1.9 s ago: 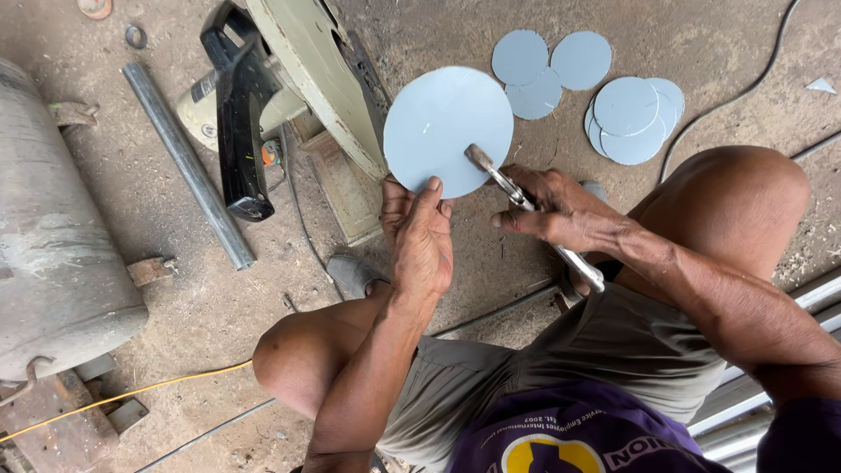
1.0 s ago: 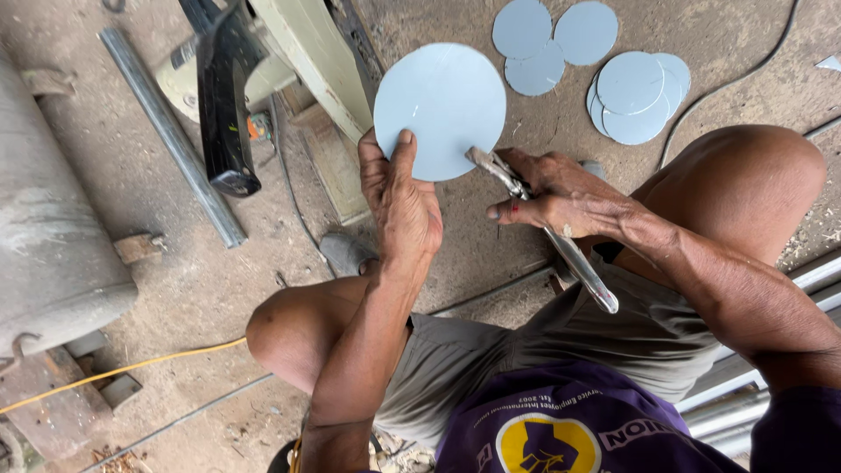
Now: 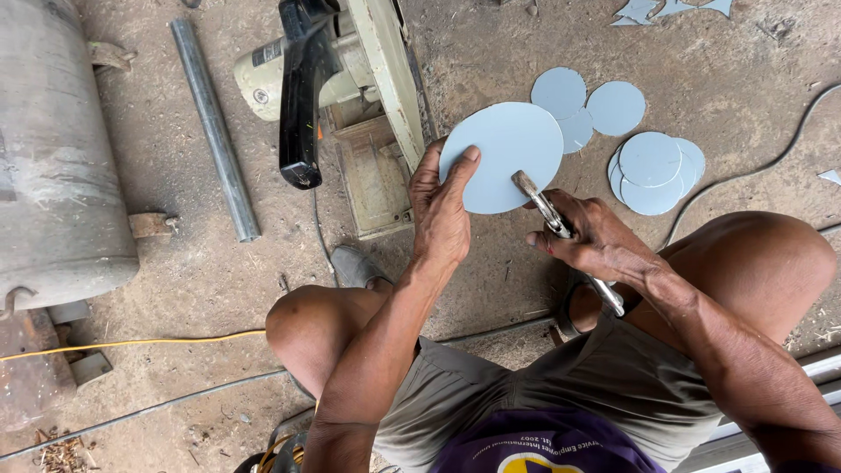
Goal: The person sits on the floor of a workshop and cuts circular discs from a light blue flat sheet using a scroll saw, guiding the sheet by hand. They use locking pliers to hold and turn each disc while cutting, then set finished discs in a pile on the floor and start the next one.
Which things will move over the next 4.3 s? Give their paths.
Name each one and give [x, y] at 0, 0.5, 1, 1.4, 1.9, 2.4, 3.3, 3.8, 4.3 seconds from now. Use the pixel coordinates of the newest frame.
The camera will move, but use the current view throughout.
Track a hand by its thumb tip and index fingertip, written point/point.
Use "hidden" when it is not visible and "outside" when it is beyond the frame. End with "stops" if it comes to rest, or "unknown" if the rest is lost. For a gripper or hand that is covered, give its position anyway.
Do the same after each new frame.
large light blue disc: [502, 158] [473, 116] [473, 108] [493, 90] [516, 37] [532, 33] outside outside outside
steel locking pliers: [565, 236] [544, 215] [538, 203] [549, 182] [550, 146] [556, 147] [619, 107] [635, 105] [643, 94]
left hand: [472, 156]/[472, 140] [436, 120]/[436, 111] [435, 110]/[435, 100] [526, 187]/[518, 191] [587, 246]/[585, 237] [580, 245]/[565, 219] [258, 28]/[200, 2] [251, 40]/[264, 78] [254, 61]/[258, 81]
right hand: [534, 243]/[535, 206] [503, 216]/[510, 182] [500, 203]/[505, 175] [517, 179]/[527, 157] [511, 155]/[534, 139] [518, 155]/[537, 157] [587, 102]/[581, 106] [613, 86]/[604, 112] [613, 80]/[612, 103]

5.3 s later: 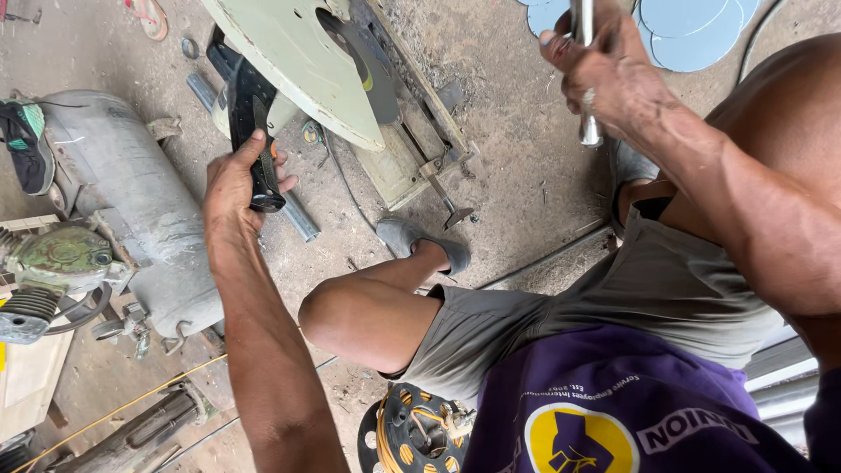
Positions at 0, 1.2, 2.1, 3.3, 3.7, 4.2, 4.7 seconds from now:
steel locking pliers: [586, 39] [473, 121] [451, 130] [462, 135] [458, 130] [484, 128] [500, 121]
left hand: [263, 129]/[272, 142] [293, 126]/[276, 132] [297, 125]/[283, 128] [300, 132]/[288, 135] stops
right hand: [547, 48]/[562, 35] [453, 134]/[461, 130] [437, 137]/[446, 133] [452, 152]/[456, 139] [444, 145]/[450, 135] [467, 148]/[472, 135] [493, 140]/[489, 128]

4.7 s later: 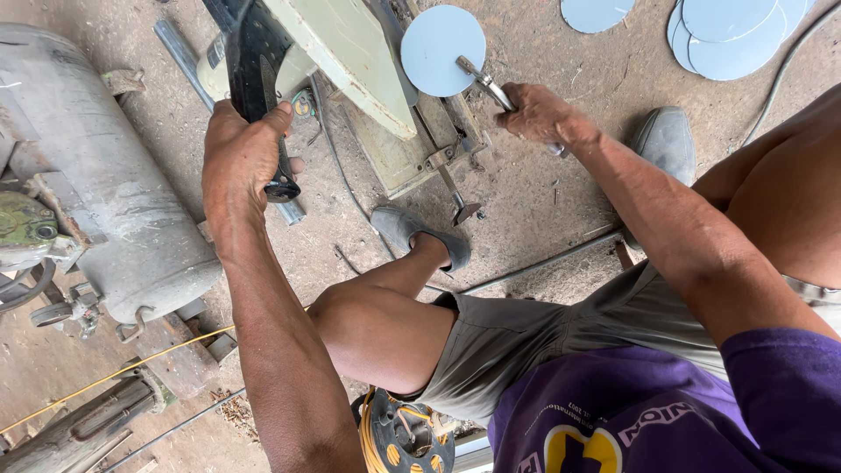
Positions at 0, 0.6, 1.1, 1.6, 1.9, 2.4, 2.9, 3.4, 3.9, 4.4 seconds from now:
large light blue disc: [443, 50] [442, 46] [442, 48] [440, 49] [440, 49] [430, 31] [440, 46] [435, 36] [425, 23] [424, 20]
steel locking pliers: [509, 104] [513, 79] [521, 60] [519, 34] [517, 24] [512, 24] [523, 36] [517, 34] [475, 88] [439, 105]
right hand: [499, 125]/[495, 110] [516, 94]/[504, 81] [526, 76]/[514, 60] [515, 44]/[504, 47] [514, 17]/[530, 40] [509, 31]/[503, 22] [543, 40]/[516, 26] [519, 37]/[506, 26] [482, 92]/[473, 70] [431, 122]/[445, 90]

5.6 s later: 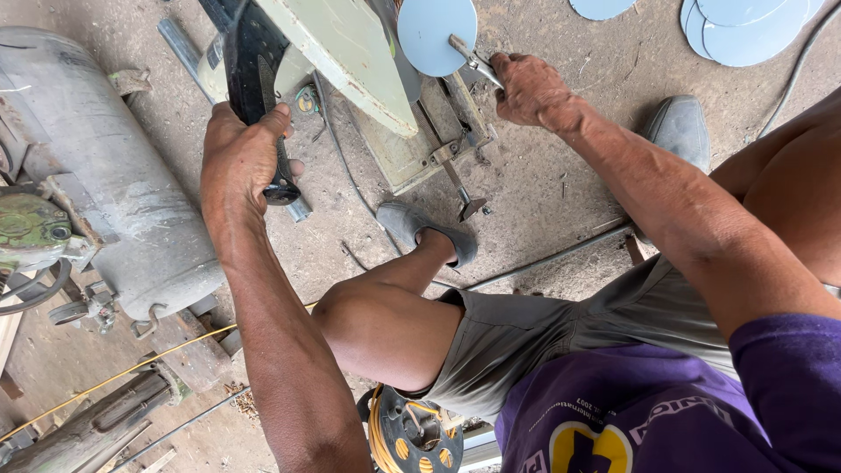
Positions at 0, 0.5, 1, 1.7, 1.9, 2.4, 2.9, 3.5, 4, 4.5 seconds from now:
large light blue disc: [438, 32] [441, 42] [430, 15] [440, 34] [449, 45] [447, 44] [438, 37] [437, 35] [430, 9] [429, 4]
steel locking pliers: [501, 83] [520, 56] [504, 28] [520, 7] [517, 11] [490, 10] [488, 9] [472, 14] [517, 6] [482, 64]
right hand: [508, 97]/[497, 74] [532, 66]/[513, 51] [514, 36]/[508, 25] [499, 1]/[501, 22] [498, 5]/[502, 24] [487, 17]/[497, 27] [483, 16]/[494, 25] [481, 12]/[489, 21] [501, 17]/[512, 16] [468, 74]/[467, 39]

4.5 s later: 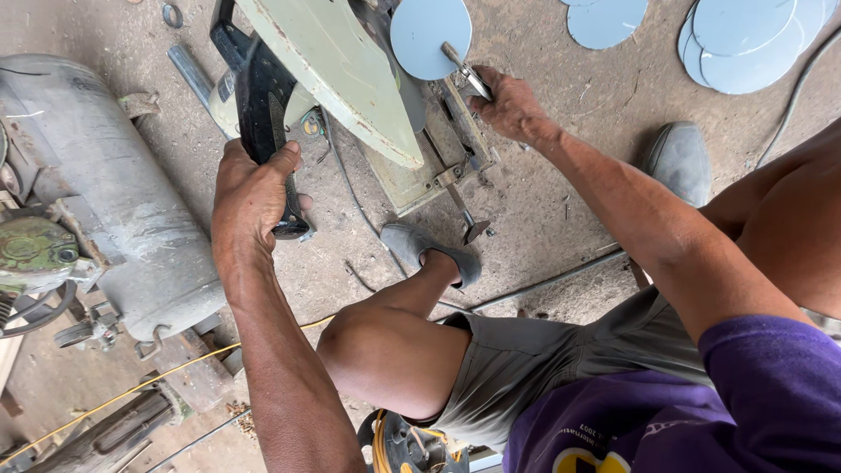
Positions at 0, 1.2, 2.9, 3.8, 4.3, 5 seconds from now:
large light blue disc: [431, 35] [461, 78] [436, 53] [462, 118] [452, 99] [468, 75]
steel locking pliers: [482, 91] [546, 75] [517, 50] [523, 132] [508, 162] [510, 160]
right hand: [469, 101]/[467, 67] [544, 95]/[520, 66] [533, 49]/[535, 27] [537, 146]/[532, 122] [493, 177]/[500, 156] [489, 180]/[499, 152]

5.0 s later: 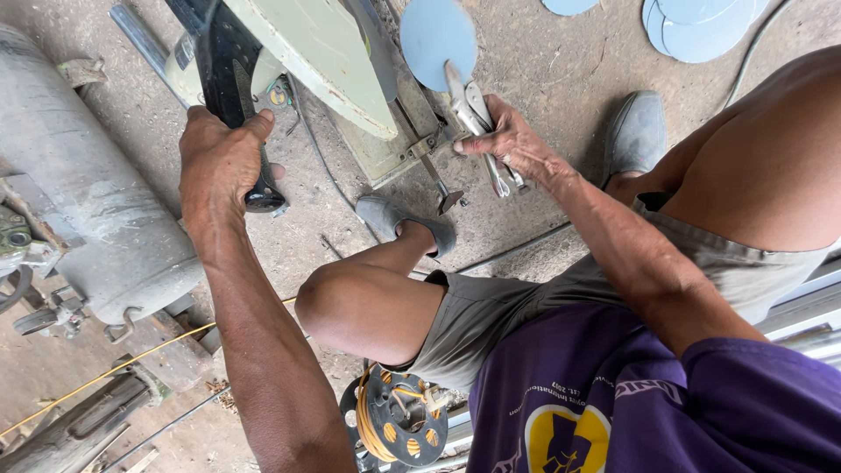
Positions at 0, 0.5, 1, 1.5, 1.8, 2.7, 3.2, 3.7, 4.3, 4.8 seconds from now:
large light blue disc: [439, 42] [423, 49] [412, 85] [407, 77] [421, 82] [426, 43] [419, 34] [428, 54] [421, 41] [416, 36]
steel locking pliers: [481, 129] [473, 108] [479, 130] [467, 131] [488, 120] [476, 94] [450, 98] [482, 101] [465, 105] [495, 46]
right hand: [461, 148]/[470, 121] [453, 117]/[455, 98] [469, 150]/[461, 133] [460, 152]/[459, 136] [481, 139]/[484, 123] [469, 108]/[465, 73] [450, 123]/[444, 66] [479, 118]/[469, 78] [464, 122]/[458, 95] [496, 65]/[478, 40]

